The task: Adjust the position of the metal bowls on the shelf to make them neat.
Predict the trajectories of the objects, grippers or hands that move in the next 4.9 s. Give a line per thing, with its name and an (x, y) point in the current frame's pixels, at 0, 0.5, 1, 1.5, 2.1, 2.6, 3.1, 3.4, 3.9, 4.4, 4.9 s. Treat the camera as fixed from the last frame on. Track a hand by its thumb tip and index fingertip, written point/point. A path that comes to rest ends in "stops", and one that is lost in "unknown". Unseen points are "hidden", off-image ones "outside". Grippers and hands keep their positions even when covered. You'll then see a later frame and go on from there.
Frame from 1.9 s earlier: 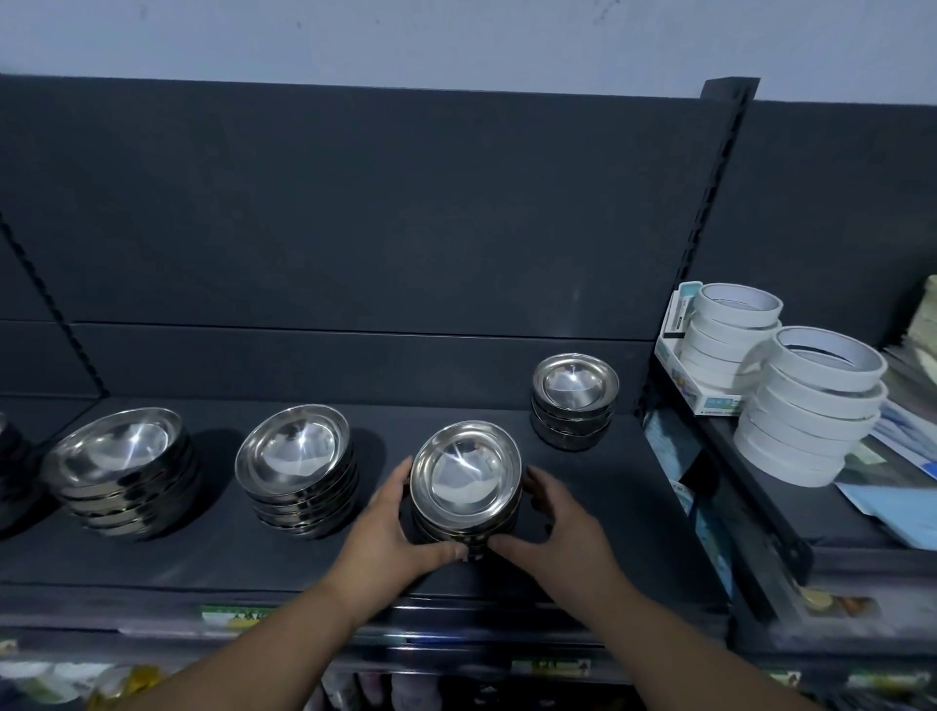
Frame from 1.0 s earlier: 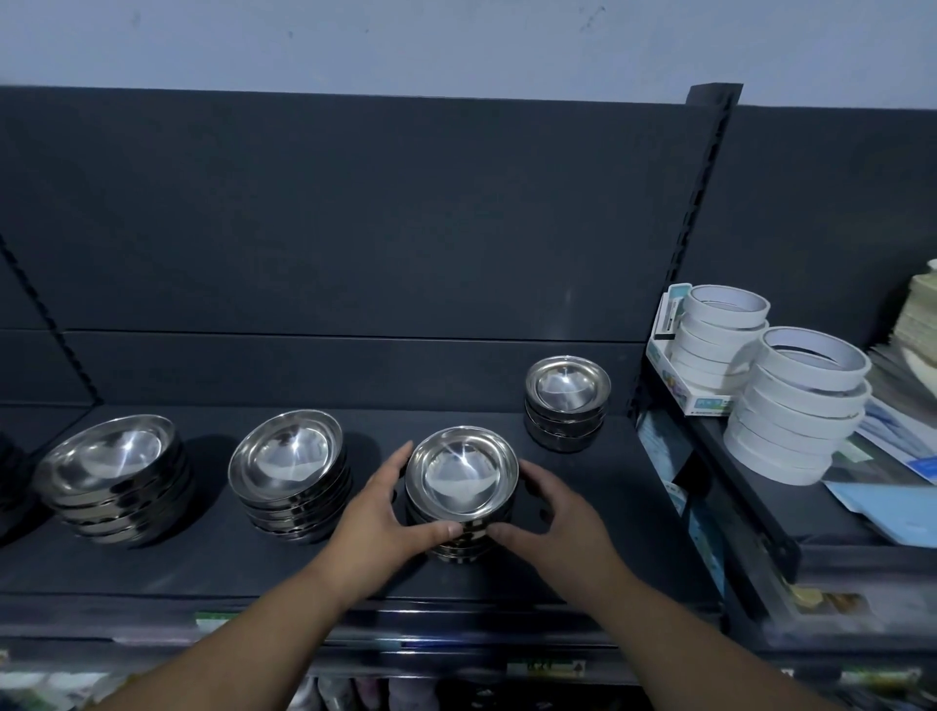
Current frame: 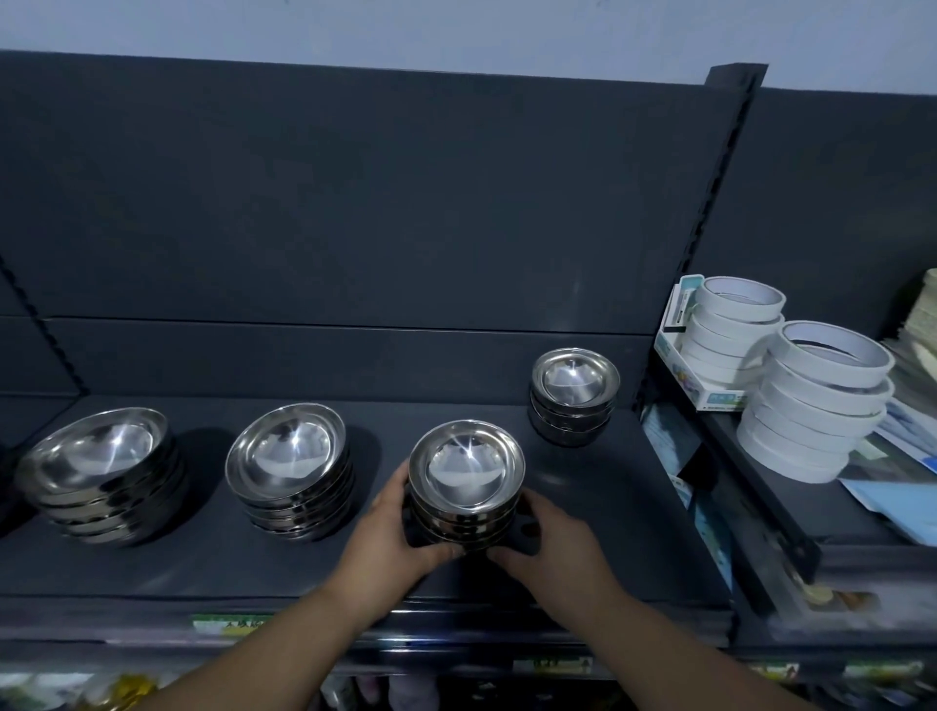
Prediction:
stack of steel bowls: (466, 482) (460, 473) (459, 467) (458, 468) (450, 470) stops
stack of steel bowls: (572, 394) (572, 394) (572, 394) (572, 394) (572, 394) (572, 394) (572, 397) (572, 400) (587, 452) (608, 512) (601, 511)
left hand: (469, 556)/(430, 456) (455, 542)/(423, 445) (450, 525)/(424, 439) (449, 523)/(419, 436) (532, 598)/(465, 560) (620, 547)/(552, 486) (580, 463)/(530, 406) (577, 461)/(533, 401) (581, 536)/(543, 455) (616, 604)/(567, 506) (614, 592)/(558, 479)
right hand: (490, 552)/(503, 485) (472, 541)/(493, 481) (465, 532)/(488, 480) (480, 541)/(522, 477) (672, 639)/(684, 551) (660, 568)/(671, 498) (621, 419)/(612, 389) (622, 417)/(606, 384) (656, 494)/(630, 451) (688, 572)/(656, 521) (654, 574)/(668, 485)

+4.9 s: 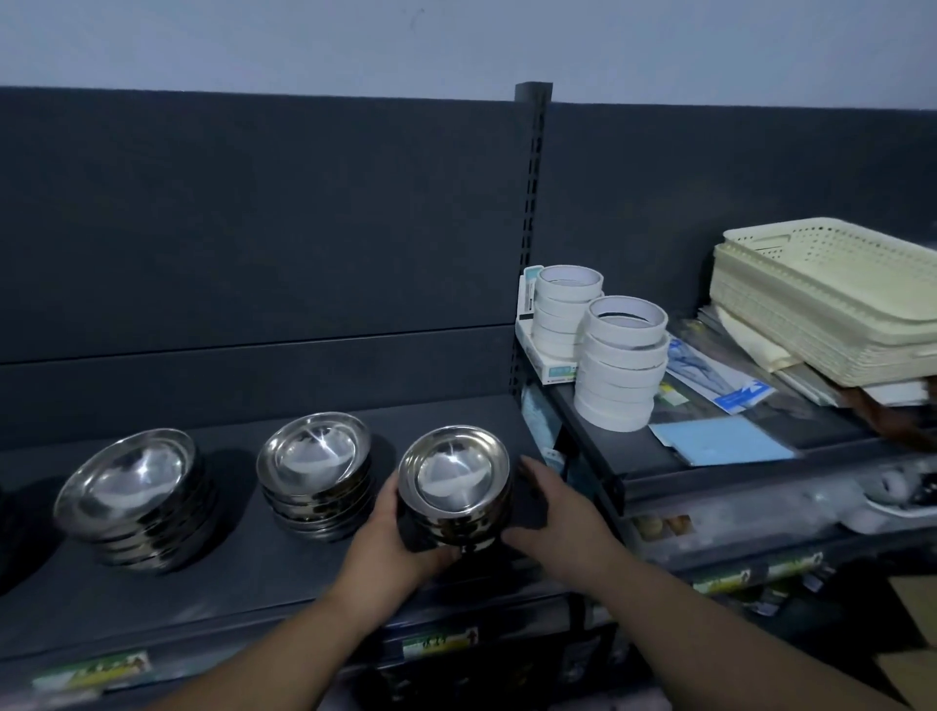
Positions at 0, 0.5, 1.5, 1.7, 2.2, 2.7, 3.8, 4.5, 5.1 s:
left hand: (463, 557)/(416, 465) (471, 533)/(417, 449) (472, 527)/(395, 437) (470, 533)/(397, 435) (466, 544)/(397, 446) (475, 514)/(411, 431) (460, 541)/(402, 448) (465, 544)/(409, 453) (457, 519)/(405, 437)
right hand: (499, 533)/(511, 454) (491, 510)/(499, 453) (485, 518)/(500, 442) (489, 517)/(500, 441) (493, 530)/(501, 457) (485, 512)/(499, 445) (491, 528)/(501, 456) (489, 542)/(502, 464) (491, 528)/(500, 456)

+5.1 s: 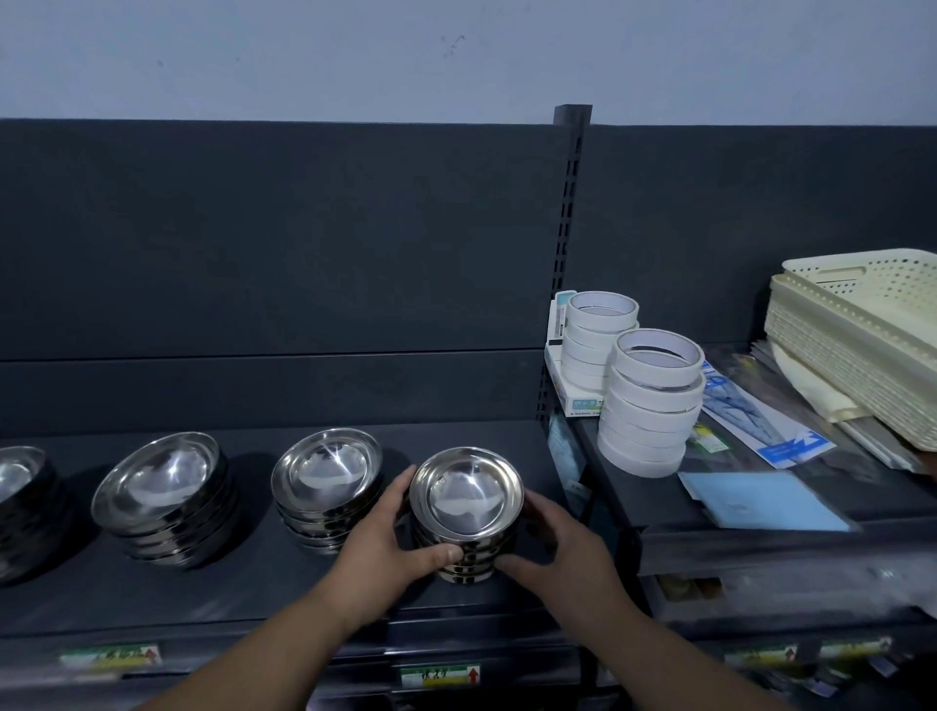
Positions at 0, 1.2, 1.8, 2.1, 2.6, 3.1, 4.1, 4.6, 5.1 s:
stack of steel bowls: (328, 488) (328, 488) (328, 488) (328, 488) (328, 489) (303, 488) stops
stack of steel bowls: (466, 510) (485, 502) stops
left hand: (458, 554)/(416, 461) (431, 616)/(404, 555) (183, 617)/(155, 576) (152, 576)/(102, 517) (172, 568)/(146, 489) (170, 562)/(149, 486) (120, 624)/(90, 546) outside outside
right hand: (495, 567)/(509, 491) (491, 624)/(502, 565) (329, 605)/(372, 544) (299, 576)/(368, 529) (285, 549)/(370, 485) (262, 551)/(346, 483) (220, 644)/(298, 550) (14, 650)/(107, 576) outside/(55, 514)

